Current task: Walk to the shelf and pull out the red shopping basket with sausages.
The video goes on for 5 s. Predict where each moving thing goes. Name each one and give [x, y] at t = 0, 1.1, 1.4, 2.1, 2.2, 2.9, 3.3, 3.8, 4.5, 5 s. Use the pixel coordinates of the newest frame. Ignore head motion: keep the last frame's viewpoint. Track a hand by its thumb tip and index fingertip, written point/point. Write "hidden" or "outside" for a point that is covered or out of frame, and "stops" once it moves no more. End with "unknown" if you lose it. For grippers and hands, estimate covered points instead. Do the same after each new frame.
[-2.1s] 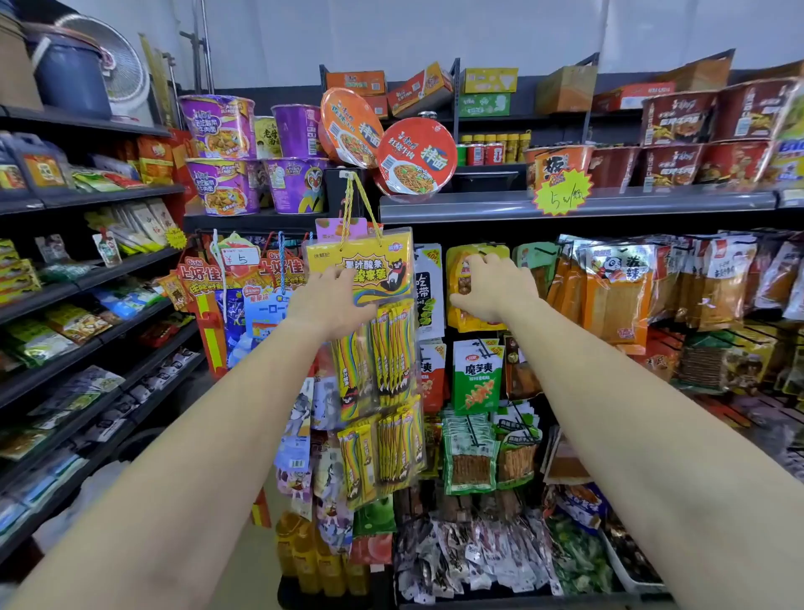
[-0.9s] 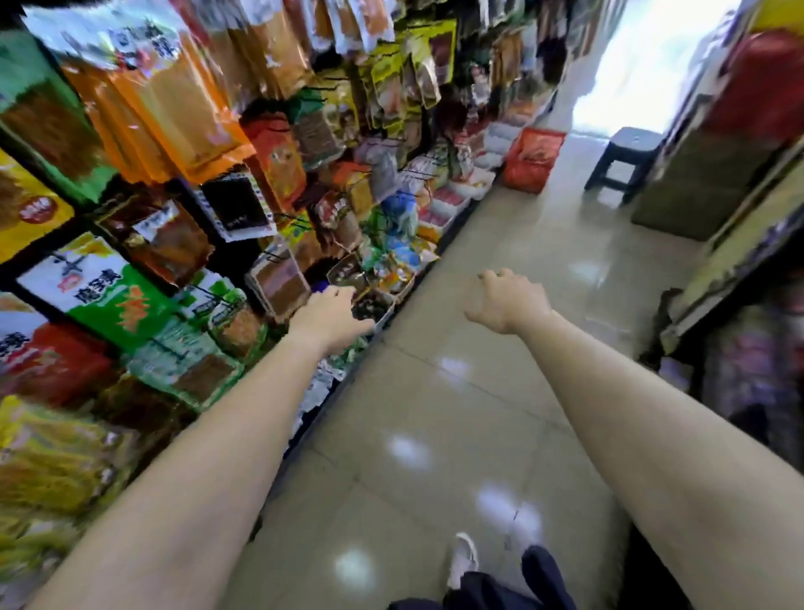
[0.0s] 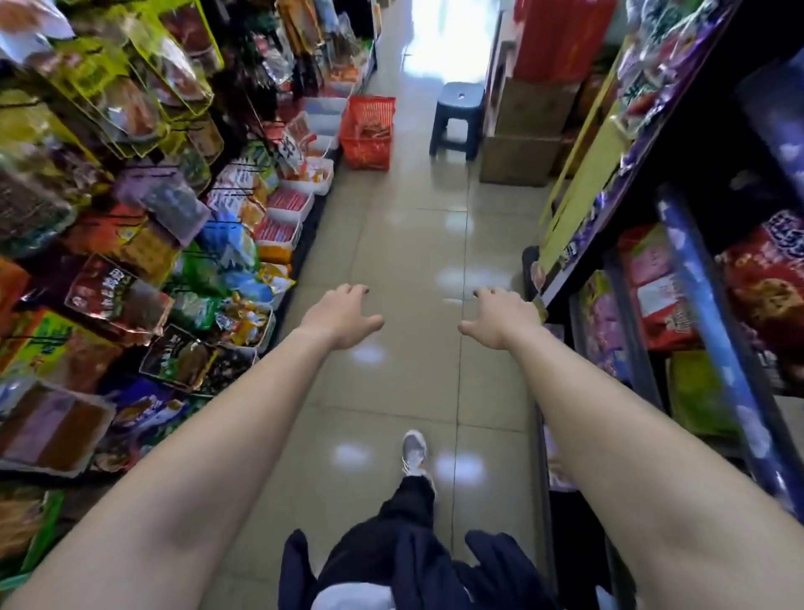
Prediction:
left hand: [380, 317]/[363, 288] [412, 60]/[399, 55] [407, 29]/[396, 27] outside outside outside outside outside outside outside
right hand: [460, 324]/[478, 298] [454, 67]/[465, 63] [450, 37]/[460, 35] outside outside outside outside outside outside outside

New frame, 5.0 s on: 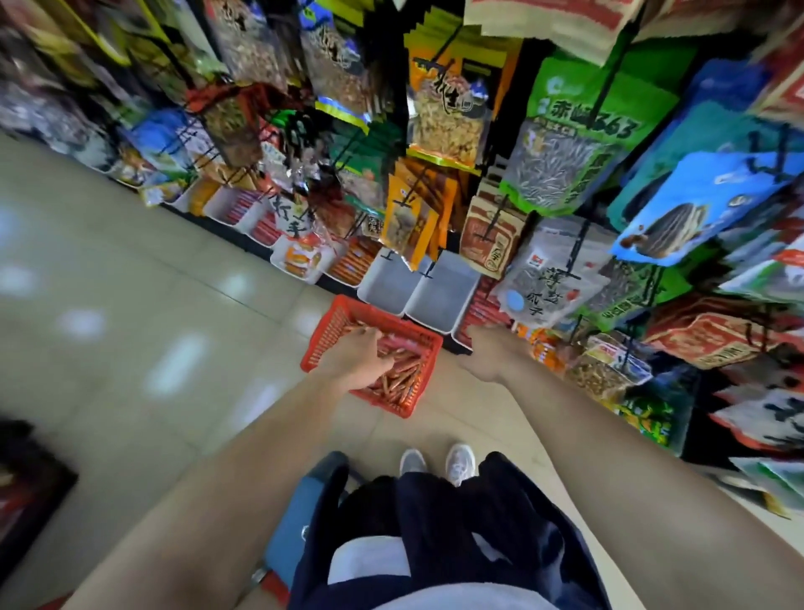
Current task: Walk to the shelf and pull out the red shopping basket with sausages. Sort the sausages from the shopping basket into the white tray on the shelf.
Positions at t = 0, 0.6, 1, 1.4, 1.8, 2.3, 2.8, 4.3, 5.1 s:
thick red sausage with cartoon label: hidden hidden [402, 344] [402, 344] [402, 344] [394, 342] [397, 354] [397, 283] [399, 291]
thick red sausage: hidden hidden [367, 358] [367, 358] [367, 358] [367, 358] [368, 360] [381, 274] [388, 289]
left hand: [392, 355]/[381, 337] [359, 343]/[352, 326] [356, 345]/[352, 333] [352, 368]/[348, 352] [360, 361]/[357, 345] [361, 364]/[362, 349] [361, 370]/[361, 348] [380, 280]/[375, 272] [358, 329]/[358, 323]
right hand: [459, 356]/[472, 345] [400, 354]/[419, 343] [377, 362]/[391, 347] [377, 385]/[393, 371] [385, 362]/[398, 351] [401, 351]/[409, 339] [394, 361]/[406, 360] [391, 289]/[403, 289] [390, 329]/[391, 325]

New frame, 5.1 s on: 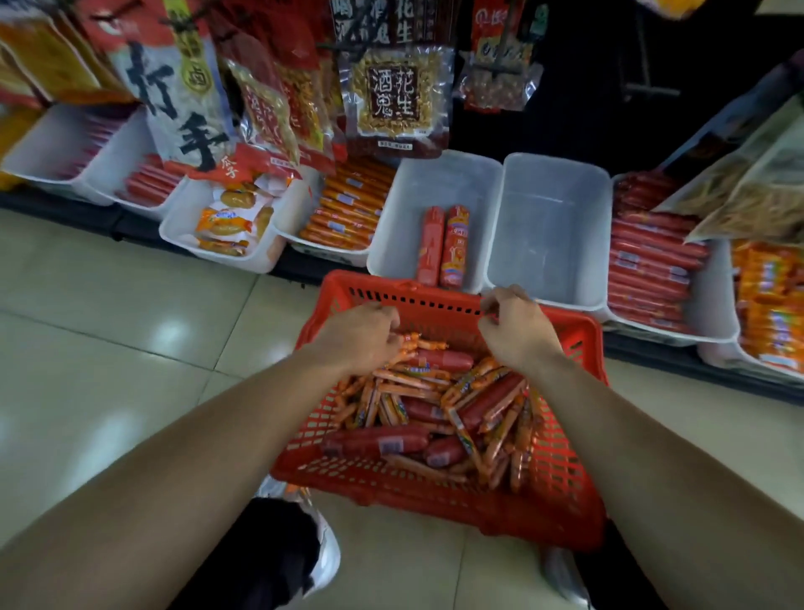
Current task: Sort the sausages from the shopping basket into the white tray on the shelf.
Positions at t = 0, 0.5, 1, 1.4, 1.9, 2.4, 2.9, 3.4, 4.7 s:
bunch of thin orange sausages: hidden hidden hidden hidden [471, 387] [483, 364] [478, 378] [474, 377] [492, 372]
bunch of thin orange sausages: hidden hidden hidden [396, 372] [396, 373] [395, 346] [394, 350] [405, 366] [410, 364]
left hand: [400, 338]/[393, 325] [421, 416]/[409, 376] [412, 399]/[390, 340] [402, 408]/[384, 365] [396, 402]/[386, 372] [415, 374]/[389, 346] [395, 377]/[385, 345] [402, 386]/[392, 362] [409, 383]/[402, 351]
right hand: [486, 322]/[481, 311] [487, 427]/[496, 384] [438, 403]/[454, 362] [448, 438]/[464, 380] [460, 453]/[452, 407] [490, 381]/[489, 360] [489, 388]/[476, 364] [469, 391]/[479, 365] [499, 402]/[506, 388]

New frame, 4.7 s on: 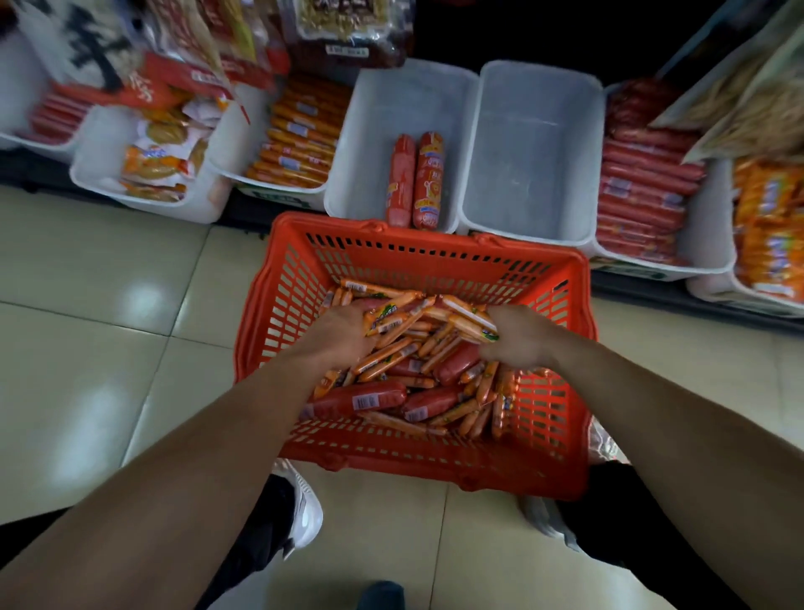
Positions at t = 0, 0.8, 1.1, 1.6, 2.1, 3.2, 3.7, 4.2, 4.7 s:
bunch of thin orange sausages: [470, 319] [507, 185] [503, 203] [500, 226] [511, 226] stops
bunch of thin orange sausages: [379, 317] [388, 171] [381, 173] [387, 172] [494, 137] [501, 203] [524, 193] stops
left hand: [379, 337]/[371, 303] [409, 198]/[388, 181] [403, 195]/[383, 186] [406, 197]/[386, 186] [499, 164]/[483, 143] [530, 161]/[529, 108] [521, 220]/[514, 174] [521, 207]/[524, 184] [521, 214]/[525, 177]
right hand: [478, 351]/[485, 336] [517, 215]/[520, 194] [502, 238]/[514, 220] [523, 220]/[526, 226] [587, 193]/[575, 190] [591, 208]/[597, 200] stops

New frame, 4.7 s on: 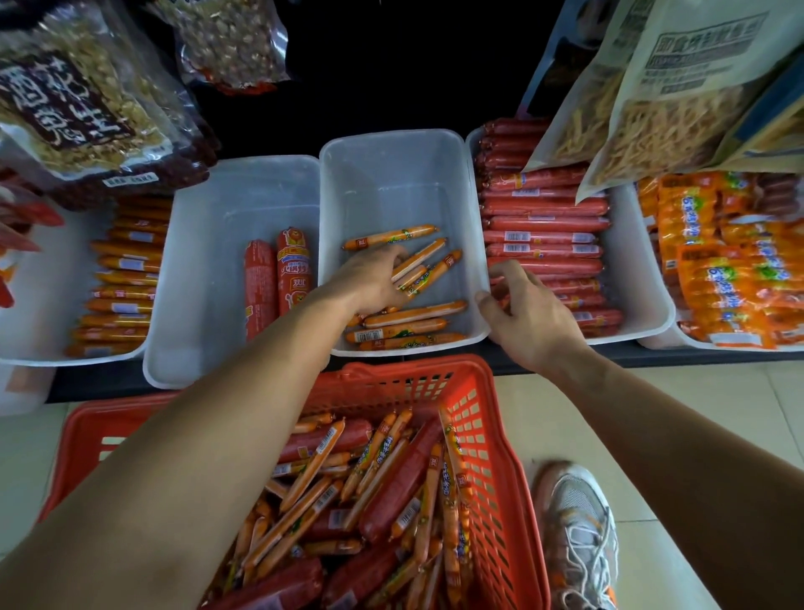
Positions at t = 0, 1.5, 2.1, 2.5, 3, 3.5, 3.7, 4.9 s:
bunch of thin orange sausages: [417, 269] [422, 290] [416, 284] [369, 310] stops
bunch of thin orange sausages: hidden hidden hidden hidden [318, 485] [295, 504] [283, 520] [279, 518]
left hand: [412, 300]/[409, 253] [415, 283]/[424, 266] [406, 290]/[404, 250] [249, 407]/[256, 392] [292, 558]/[278, 499] [276, 554]/[266, 493] [244, 575]/[237, 499] [242, 565]/[239, 523]
right hand: [479, 290]/[487, 274] [479, 289]/[487, 275] [479, 296]/[493, 269] [363, 390]/[363, 328] [370, 520]/[355, 442] [331, 511]/[313, 463] [310, 536]/[292, 465] [302, 554]/[303, 497]

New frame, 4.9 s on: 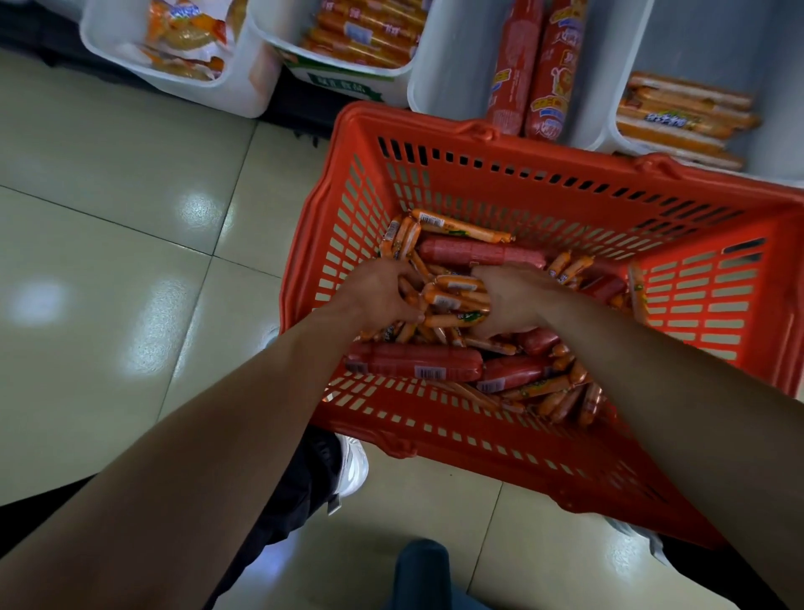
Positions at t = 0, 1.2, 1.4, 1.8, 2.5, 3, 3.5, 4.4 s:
bunch of thin orange sausages: [457, 299] [500, 280] [525, 279] [534, 284] [549, 280] [543, 287] [544, 311] [768, 54]
bunch of thin orange sausages: [404, 302] [462, 280] [476, 275] [465, 284] [469, 273] [467, 274] [469, 243] [530, 62]
left hand: [424, 321]/[422, 289] [485, 295]/[416, 266] [487, 299]/[417, 263] [450, 302]/[447, 283] [480, 320]/[456, 261] [472, 300]/[445, 279] [469, 273]/[454, 243] [540, 122]/[516, 83]
right hand: [471, 335]/[476, 292] [490, 320]/[515, 301] [520, 314]/[548, 289] [518, 318]/[545, 300] [539, 309]/[568, 291] [529, 316]/[561, 294] [545, 358]/[566, 332] [784, 124]/outside

